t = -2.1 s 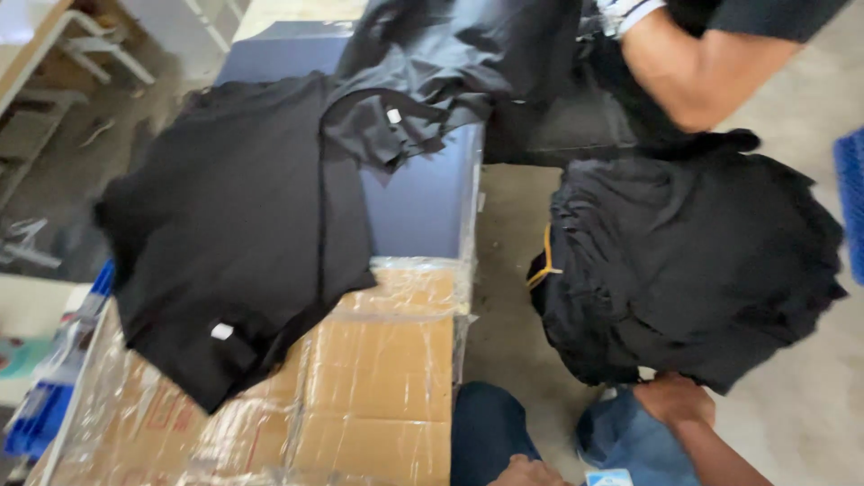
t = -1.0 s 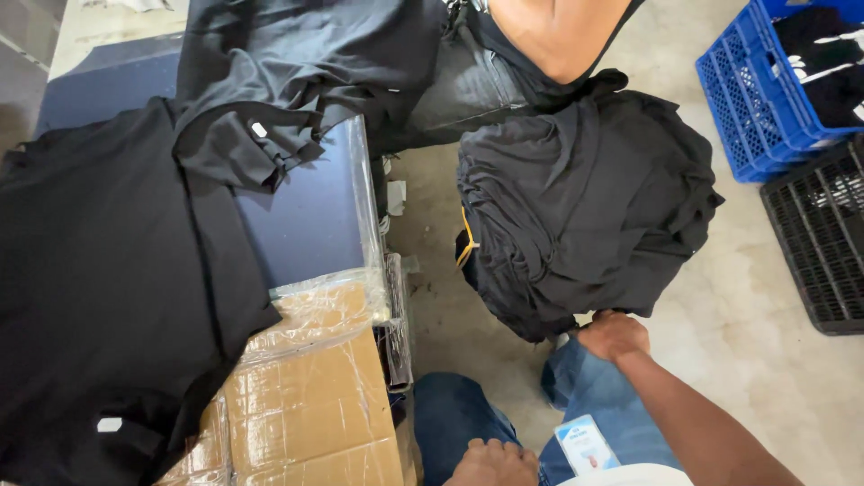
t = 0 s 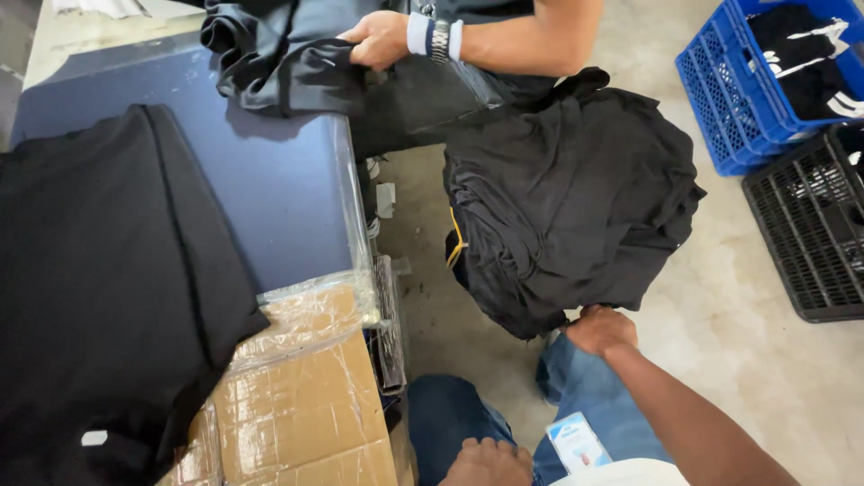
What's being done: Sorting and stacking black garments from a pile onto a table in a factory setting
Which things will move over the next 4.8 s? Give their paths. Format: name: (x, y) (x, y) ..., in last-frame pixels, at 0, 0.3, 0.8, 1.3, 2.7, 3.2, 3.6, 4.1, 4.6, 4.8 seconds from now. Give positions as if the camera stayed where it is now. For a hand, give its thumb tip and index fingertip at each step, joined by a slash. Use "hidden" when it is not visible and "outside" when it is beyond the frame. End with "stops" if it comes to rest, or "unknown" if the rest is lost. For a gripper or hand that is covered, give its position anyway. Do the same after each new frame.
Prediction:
right hand: (564, 324)/(585, 318) (562, 332)/(584, 321) (559, 324)/(595, 318) (568, 320)/(599, 315) (558, 322)/(592, 325) (591, 326)/(597, 329) (591, 333)/(598, 333) (578, 332)/(593, 324) (559, 328)/(591, 332) (559, 328)/(590, 328)

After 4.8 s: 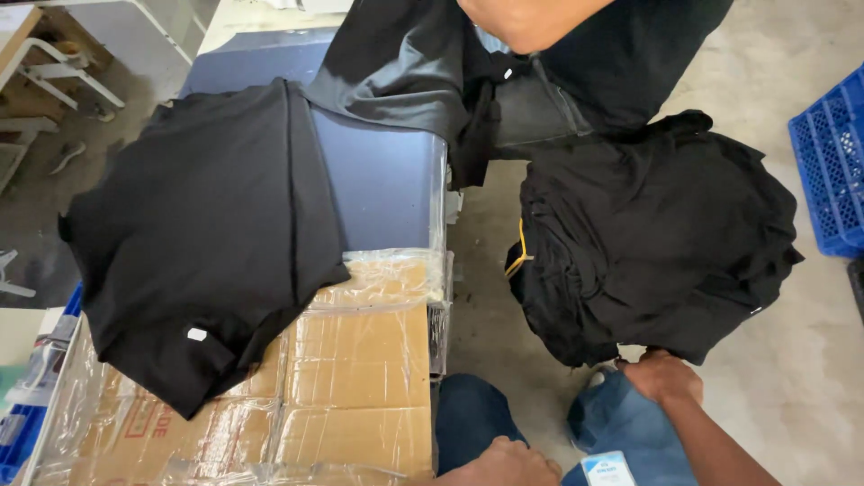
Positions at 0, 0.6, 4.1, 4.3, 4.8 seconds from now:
left hand: outside/(545, 479) (539, 483)/(539, 470) outside/(530, 475) outside/(533, 475) outside/(541, 475)
right hand: (613, 356)/(646, 365) (613, 358)/(646, 362) outside (658, 473)/(607, 457) (624, 371)/(662, 361)

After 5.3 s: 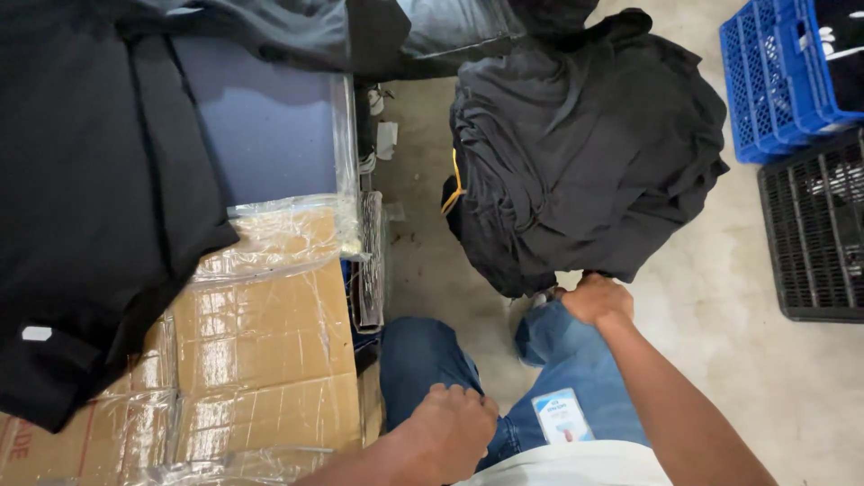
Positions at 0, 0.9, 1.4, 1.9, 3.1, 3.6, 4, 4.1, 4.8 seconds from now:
left hand: (482, 453)/(481, 413) (479, 435)/(481, 408) (476, 443)/(479, 409) (478, 443)/(479, 409) unknown
right hand: (552, 288)/(585, 288) (548, 285)/(583, 284) (550, 285)/(585, 283) (554, 285)/(587, 286) (571, 281)/(588, 290) (585, 296)/(594, 299) (587, 288)/(596, 294) (568, 284)/(594, 284) (559, 285)/(589, 276)

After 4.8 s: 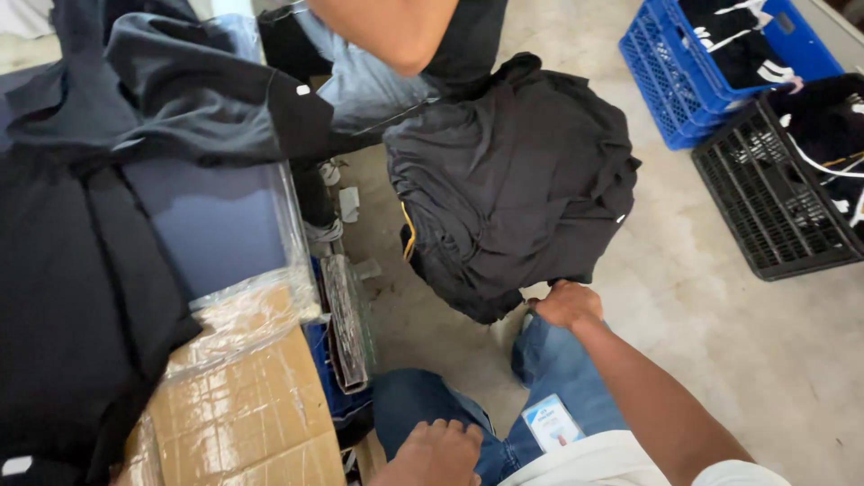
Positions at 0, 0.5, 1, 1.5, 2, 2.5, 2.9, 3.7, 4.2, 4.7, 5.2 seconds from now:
right hand: (526, 298)/(554, 284) (531, 299)/(558, 302) (525, 300)/(556, 293) (524, 297)/(557, 293) (523, 298)/(557, 292) (523, 297)/(558, 294) (523, 298)/(555, 295) (522, 297)/(555, 294) (521, 297)/(557, 293) (515, 300)/(545, 301) (519, 300)/(548, 297)

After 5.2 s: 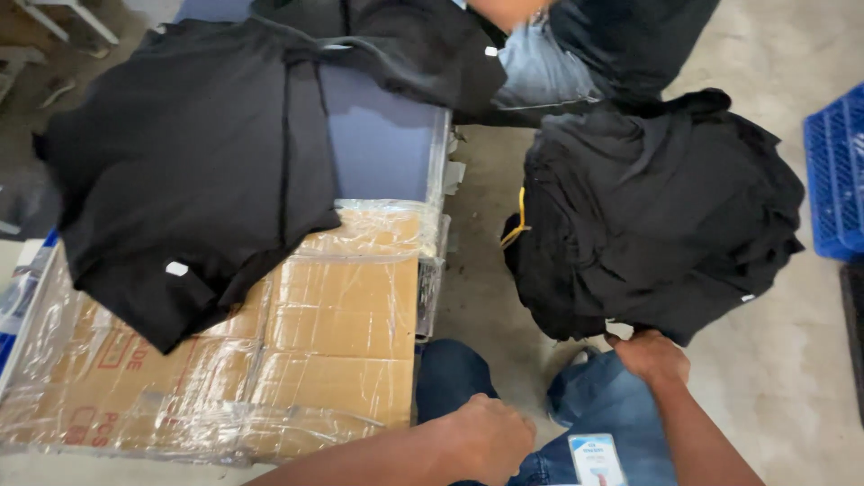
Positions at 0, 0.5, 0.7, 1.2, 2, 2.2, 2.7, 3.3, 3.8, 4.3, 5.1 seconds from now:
left hand: (510, 468)/(515, 444) (513, 475)/(514, 441) (516, 477)/(515, 440) (512, 475)/(512, 437) (512, 476)/(515, 439) (511, 474)/(514, 438) (512, 475)/(516, 440) (513, 464)/(518, 438) (512, 460)/(511, 442) (515, 445)/(514, 438) (512, 450)/(514, 440)

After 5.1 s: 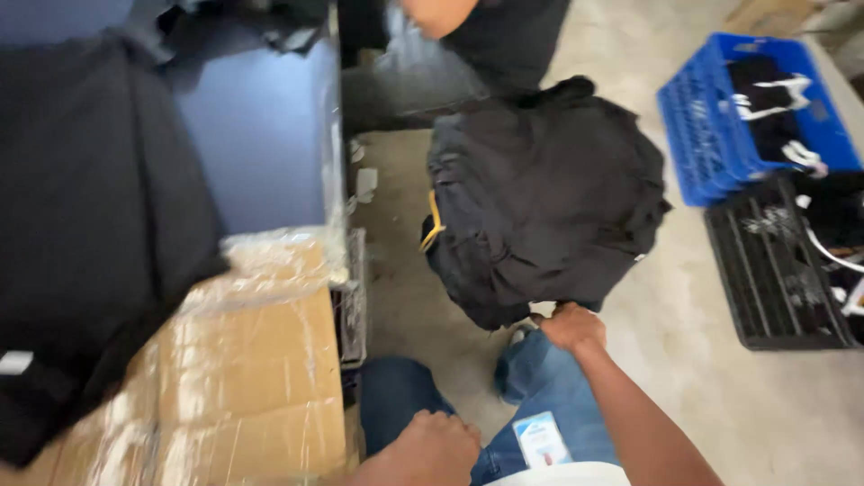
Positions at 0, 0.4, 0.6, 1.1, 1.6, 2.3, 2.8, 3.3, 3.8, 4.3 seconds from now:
left hand: (460, 457)/(460, 445) (459, 473)/(465, 444) (463, 464)/(462, 453) (460, 465)/(464, 448) (461, 447)/(461, 443) (466, 468)/(463, 443) (471, 481)/(465, 446) (467, 465)/(459, 448) (463, 453)/(459, 439) (468, 465)/(458, 448)

